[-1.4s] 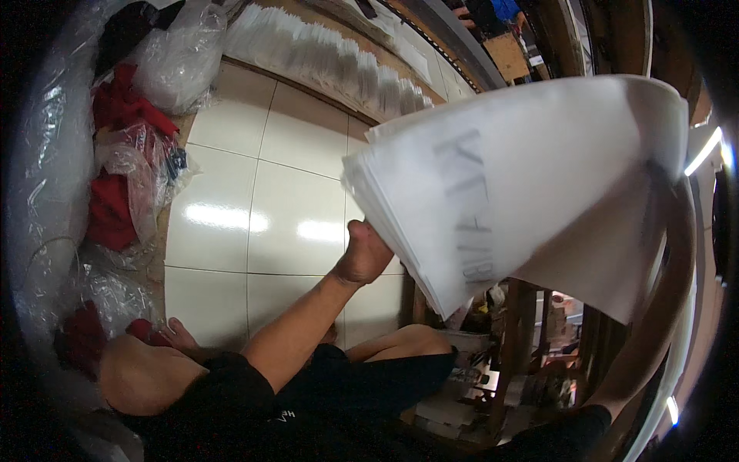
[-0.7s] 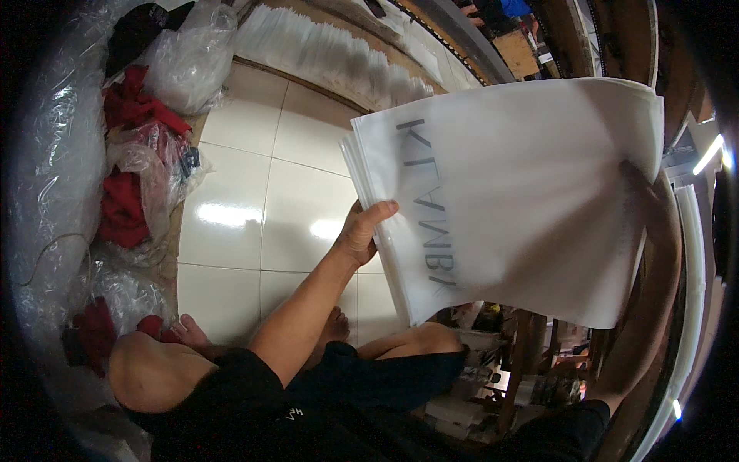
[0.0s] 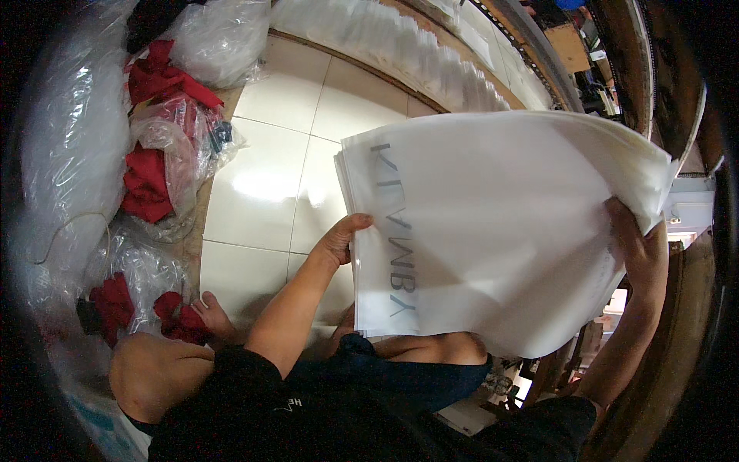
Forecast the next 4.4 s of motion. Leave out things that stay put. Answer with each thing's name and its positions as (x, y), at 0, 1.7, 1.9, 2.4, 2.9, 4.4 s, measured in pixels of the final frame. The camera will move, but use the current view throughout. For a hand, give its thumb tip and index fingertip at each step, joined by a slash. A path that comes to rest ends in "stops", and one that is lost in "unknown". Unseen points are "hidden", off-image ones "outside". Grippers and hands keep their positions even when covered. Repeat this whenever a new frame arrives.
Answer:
stack of white KLAMBY plastic bags: (497, 229) (340, 240) (336, 239) (335, 240) (327, 238) (329, 233)
left hand: (370, 217)/(378, 221) (287, 215)/(273, 212) (285, 214)/(258, 204) (277, 212)/(247, 204) (260, 211)/(247, 204) (267, 206)/(251, 200)
right hand: (616, 204)/(619, 198) (395, 254)/(392, 248) (393, 256)/(392, 248) (391, 256)/(389, 246) (387, 254)/(384, 247) (383, 253)/(380, 243)

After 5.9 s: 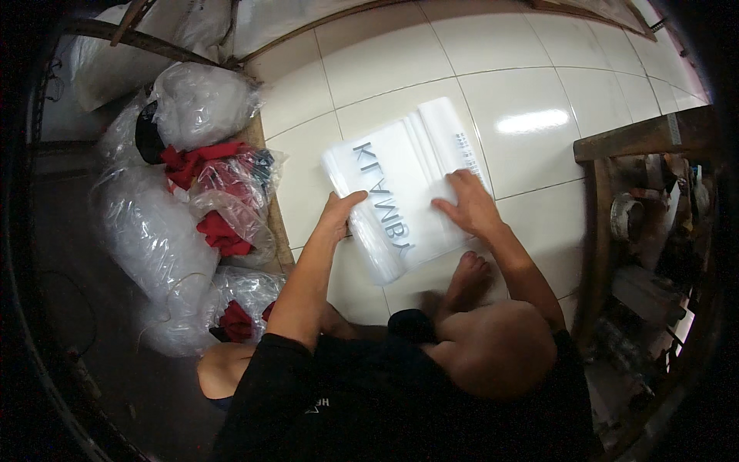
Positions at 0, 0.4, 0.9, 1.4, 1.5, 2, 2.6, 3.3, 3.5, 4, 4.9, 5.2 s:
stack of white KLAMBY plastic bags: (406, 191) (409, 191) (388, 205) (383, 209) (385, 206) (406, 157) (475, 157) (400, 187) (400, 190) (399, 195) (433, 180) (443, 177)
left hand: (364, 194)/(359, 185) (360, 198)/(355, 188) (367, 195)/(361, 186) (375, 198)/(369, 187) (374, 196)/(363, 187) (401, 190)/(361, 164) (414, 205)/(388, 179) (418, 200)/(389, 173) (416, 203)/(386, 175) (414, 202)/(384, 173) (417, 199)/(389, 177) (431, 219)/(409, 195)
right hand: (449, 196)/(459, 169) (472, 181)/(477, 163) (414, 198)/(425, 173) (392, 197)/(400, 180) (396, 192)/(407, 174) (482, 166)/(465, 137) (311, 222)/(304, 133) (341, 166)/(348, 75) (308, 200)/(298, 105) (332, 173)/(335, 62) (500, 209)/(525, 177) (424, 210)/(444, 177)

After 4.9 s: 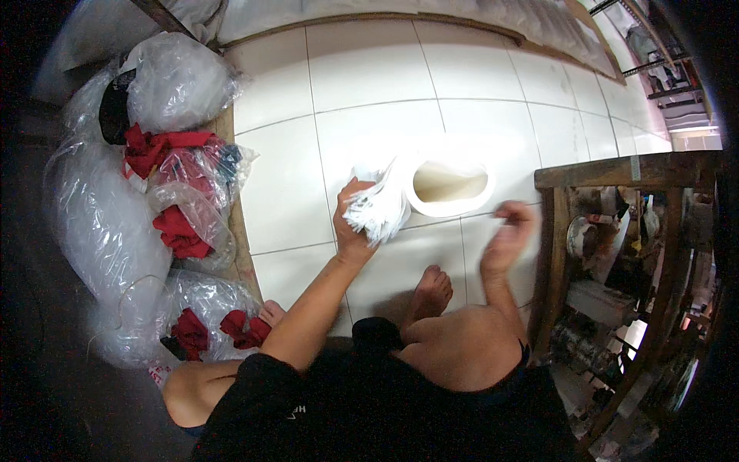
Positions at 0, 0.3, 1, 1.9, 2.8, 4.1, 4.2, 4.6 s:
stack of white KLAMBY plastic bags: (410, 194) (419, 192) (383, 187) (406, 193) (406, 193) (398, 196) stops
left hand: (392, 212)/(366, 188) (404, 231)/(386, 207) (344, 161)/(334, 163) (337, 166)/(328, 167) (341, 157)/(314, 157) (328, 163)/(317, 159) stops
right hand: (482, 225)/(503, 198) (398, 223)/(421, 192) (445, 189)/(450, 180) (491, 213)/(491, 207) (479, 206)/(485, 204) (449, 134)/(448, 125) (443, 137)/(441, 129) (442, 136)/(438, 130)

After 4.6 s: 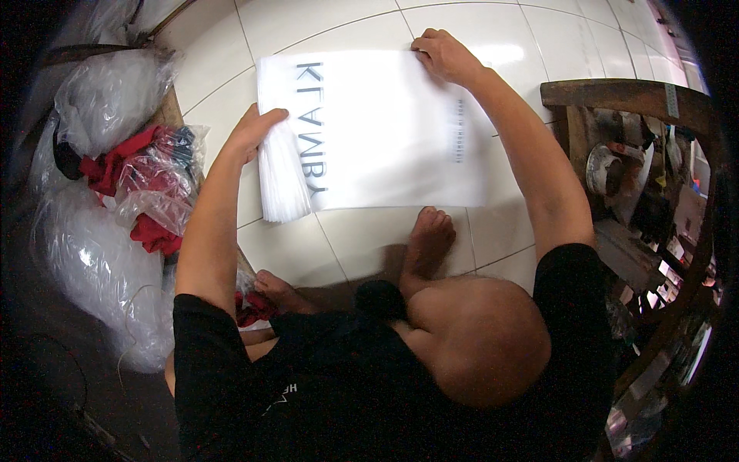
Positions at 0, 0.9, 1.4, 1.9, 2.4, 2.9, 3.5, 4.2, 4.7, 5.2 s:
stack of white KLAMBY plastic bags: (373, 131) (374, 130) (373, 130) (370, 130) (374, 133) (386, 132) (369, 132) (355, 131) (372, 127) (366, 133)
left hand: (286, 112)/(278, 108) (285, 111)/(279, 108) (286, 111)/(278, 109) (285, 111)/(277, 109) (285, 111)/(282, 109) (381, 125)/(348, 84) (344, 163)/(313, 135) (418, 98)/(392, 62) (341, 93)/(312, 69) (362, 197)/(359, 216)
right hand: (418, 52)/(414, 46) (412, 53)/(409, 49) (414, 56)/(404, 47) (428, 50)/(429, 35) (432, 170)/(448, 137) (421, 176)/(432, 139) (428, 176)/(438, 139) (420, 115)/(429, 74) (421, 105)/(430, 72) (373, 71)/(368, 46)

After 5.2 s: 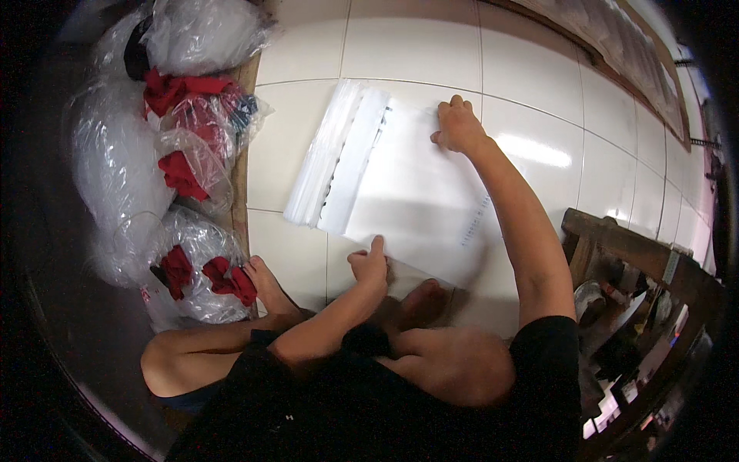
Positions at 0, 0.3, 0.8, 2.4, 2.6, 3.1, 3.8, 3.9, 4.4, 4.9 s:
stack of white KLAMBY plastic bags: (404, 185) (405, 188) (388, 183) (384, 125) (414, 141) (439, 154) (471, 156) (455, 196) (442, 201) (437, 190)
left hand: (374, 237)/(363, 251) (374, 224)/(369, 235) (333, 202)/(336, 204) (162, 136)/(199, 84) (211, 130)/(238, 78) (257, 112)/(267, 66) (388, 202)/(396, 168) (389, 212)/(394, 187) (384, 218)/(391, 199) (397, 139)/(394, 141)
right hand: (437, 136)/(443, 111) (434, 137)/(433, 121) (403, 127)/(414, 104) (621, 120)/(596, 81) (632, 140)/(613, 99) (610, 197)/(621, 163) (517, 262)/(539, 236) (492, 252)/(516, 233) (463, 258)/(493, 241) (511, 173)/(517, 168)

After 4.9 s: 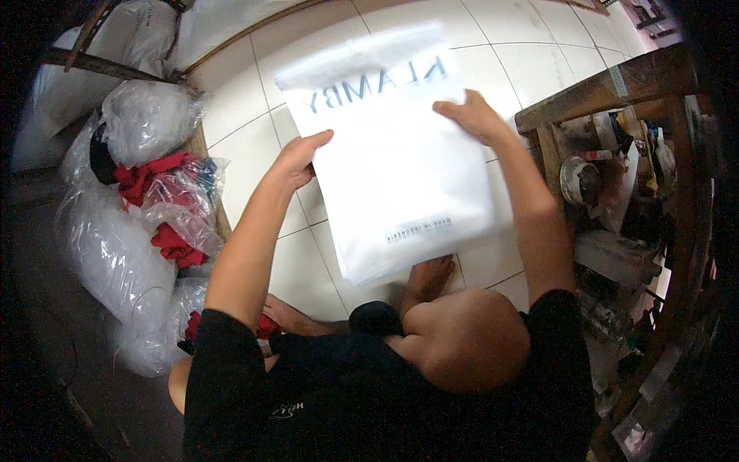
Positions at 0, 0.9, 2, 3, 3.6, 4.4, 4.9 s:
stack of white KLAMBY plastic bags: (390, 156) (394, 154) (371, 61) (384, 102) (375, 91) (392, 99) (417, 128)
left hand: (336, 130)/(339, 136) (382, 174)/(380, 180) (320, 90)/(325, 93) (176, 169)/(199, 127) (301, 163)/(304, 125) (362, 148)/(363, 134) (385, 194)/(389, 171)
right hand: (442, 108)/(449, 105) (418, 166)/(432, 156) (457, 55)/(459, 40) (568, 74)/(574, 55) (494, 104)/(509, 70) (460, 139)/(461, 121) (487, 184)/(493, 157)

